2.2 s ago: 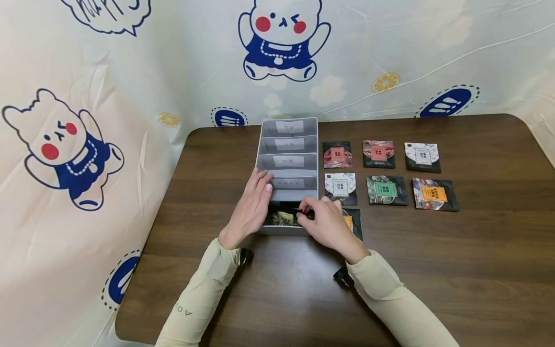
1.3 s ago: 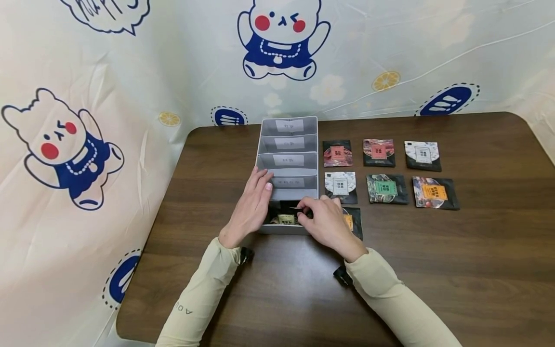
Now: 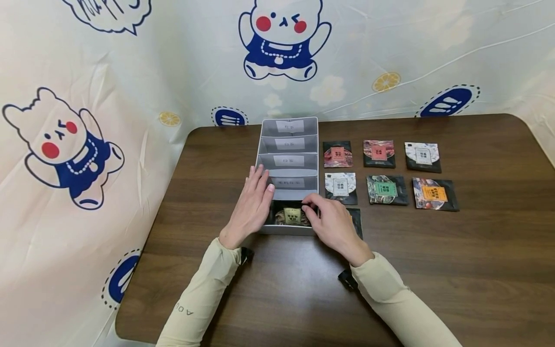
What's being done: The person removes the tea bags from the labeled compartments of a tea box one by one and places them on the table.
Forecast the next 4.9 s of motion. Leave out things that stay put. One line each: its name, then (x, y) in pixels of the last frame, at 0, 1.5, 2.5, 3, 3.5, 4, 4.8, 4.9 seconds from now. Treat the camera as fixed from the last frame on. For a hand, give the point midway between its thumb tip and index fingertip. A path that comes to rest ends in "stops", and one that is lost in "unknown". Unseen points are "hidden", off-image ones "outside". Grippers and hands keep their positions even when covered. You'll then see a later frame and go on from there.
pale green-labeled tea bag: (292, 214) (304, 199) (339, 195) (367, 201) (384, 209) (395, 220) (395, 229) (395, 230)
right hand: (295, 206) (313, 190) (346, 183) (373, 187) (389, 194) (398, 204) (397, 215) (396, 215)

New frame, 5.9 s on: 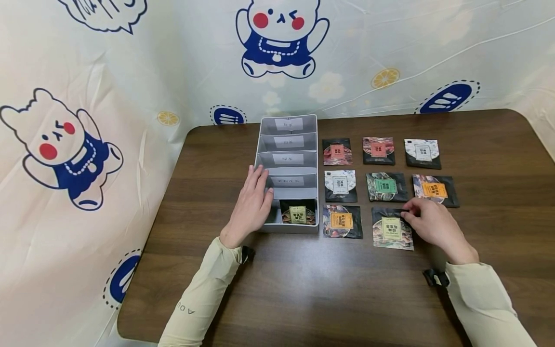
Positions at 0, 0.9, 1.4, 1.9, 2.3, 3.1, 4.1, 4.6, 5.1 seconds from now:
pale green-labeled tea bag: (298, 212) (298, 212) (298, 212) (298, 212) (286, 215) (286, 216) (291, 215) (292, 211) (291, 199)
right hand: (396, 213) (387, 206) (322, 202) (276, 209) (272, 208) (274, 203) (285, 203) (287, 196) (292, 185)

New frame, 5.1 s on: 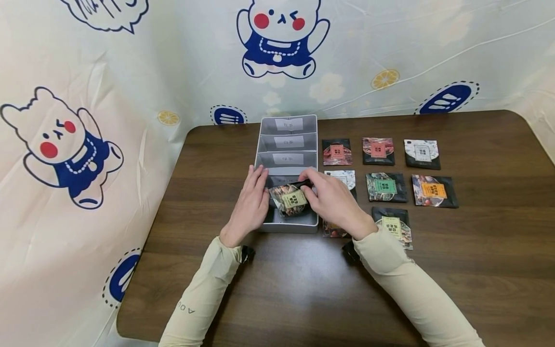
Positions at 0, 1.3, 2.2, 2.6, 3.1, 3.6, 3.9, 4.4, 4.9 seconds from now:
pale green-labeled tea bag: (291, 199) (301, 194) (334, 198) (357, 199) (386, 207) (412, 216) (431, 224) (453, 233) (448, 235)
right hand: (292, 184) (305, 180) (337, 182) (360, 183) (391, 191) (419, 200) (436, 207) (459, 215) (453, 219)

